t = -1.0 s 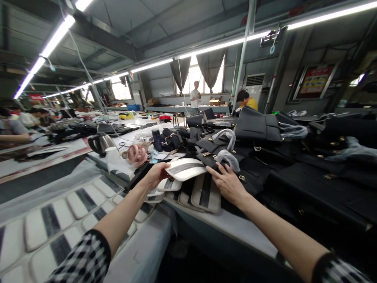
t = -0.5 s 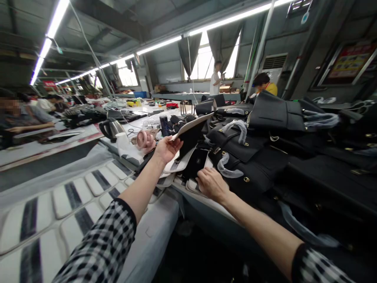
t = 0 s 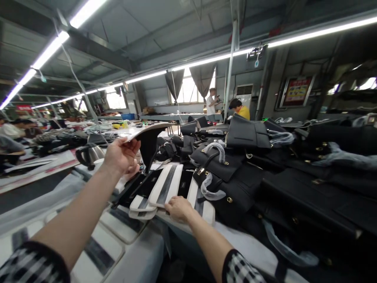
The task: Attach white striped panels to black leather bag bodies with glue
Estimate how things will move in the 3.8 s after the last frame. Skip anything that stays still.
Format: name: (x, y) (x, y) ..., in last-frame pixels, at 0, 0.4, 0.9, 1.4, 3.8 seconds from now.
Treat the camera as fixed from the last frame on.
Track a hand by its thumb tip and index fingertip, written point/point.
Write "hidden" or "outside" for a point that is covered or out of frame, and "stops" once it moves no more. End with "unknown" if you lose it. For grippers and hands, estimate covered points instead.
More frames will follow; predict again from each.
white panel with dark stripe: (147, 131) (193, 206) outside outside hidden
left hand: (129, 142)/(128, 139) (168, 263)/(179, 234) unknown
right hand: (165, 200)/(168, 205) (211, 191)/(202, 187) outside/(265, 256) unknown

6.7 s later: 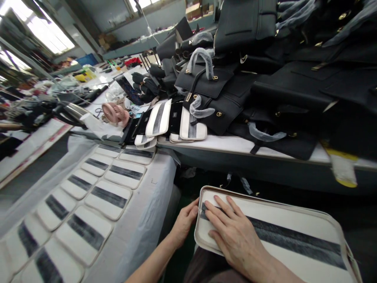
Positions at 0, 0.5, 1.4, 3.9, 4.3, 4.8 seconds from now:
white panel with dark stripe: (271, 238) (275, 237) (269, 233) (253, 225) (251, 222) (248, 221)
left hand: (198, 207)/(203, 198) (203, 206)/(208, 197) (203, 203)/(202, 193) outside/(356, 278) outside/(350, 260) outside/(347, 259)
right hand: (215, 227)/(204, 213) (216, 226)/(205, 212) (221, 229)/(216, 201) unknown

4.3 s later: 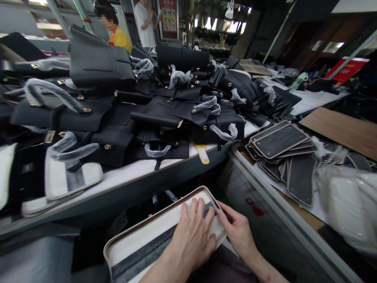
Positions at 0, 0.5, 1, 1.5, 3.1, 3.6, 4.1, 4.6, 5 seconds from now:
white panel with dark stripe: (164, 240) (160, 242) (159, 243) (163, 241) (193, 215) (197, 208) (200, 208) (198, 211) (195, 221)
left hand: (216, 235)/(213, 210) (216, 234)/(212, 211) (216, 233)/(215, 204) (216, 232)/(213, 205) (186, 202)/(189, 186) (187, 203)/(191, 190) (187, 205)/(193, 194) (187, 206)/(195, 194) (187, 214)/(195, 196)

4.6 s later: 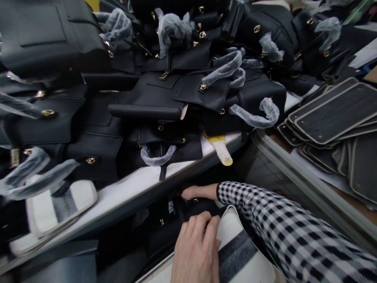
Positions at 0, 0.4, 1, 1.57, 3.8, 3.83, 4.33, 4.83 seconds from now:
white panel with dark stripe: (230, 253) (227, 270) outside outside outside outside outside outside
black leather bag body: (168, 224) (170, 224) (186, 238) (167, 254) outside outside (134, 281) outside
left hand: (210, 239)/(219, 219) (212, 253)/(221, 222) (183, 259)/(184, 240) outside/(163, 263) unknown
right hand: (178, 198)/(181, 198) (175, 196)/(183, 195) (175, 224)/(185, 229) (166, 236)/(185, 233) (125, 281)/(140, 255) (125, 278)/(141, 252) (128, 282)/(144, 263) outside

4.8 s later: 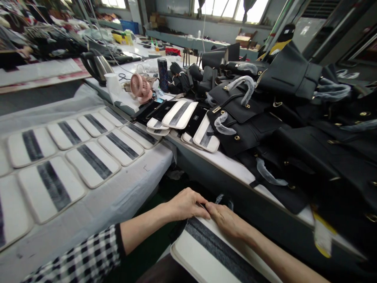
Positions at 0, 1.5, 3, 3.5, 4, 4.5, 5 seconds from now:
white panel with dark stripe: (221, 253) (239, 256) (240, 266) (244, 266) (242, 264) (243, 265) (240, 263)
black leather bag body: (211, 206) (235, 215) (246, 232) (251, 235) (251, 235) (250, 234) (243, 231)
left hand: (210, 218)/(211, 211) (221, 216)/(215, 211) outside outside outside outside outside
right hand: (207, 204)/(202, 215) (251, 232)/(239, 220) outside outside outside outside outside

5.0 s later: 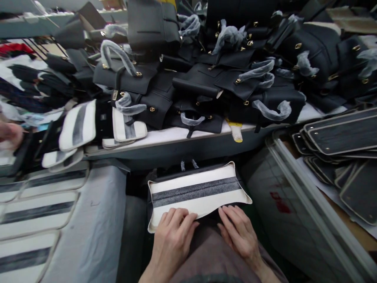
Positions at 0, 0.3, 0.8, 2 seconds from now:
left hand: (194, 220)/(197, 218) (192, 220)/(194, 219) (192, 218)/(190, 222) (167, 224)/(168, 226)
right hand: (223, 223)/(220, 211) (217, 225)/(215, 213) (214, 225)/(210, 214) (200, 236)/(186, 223)

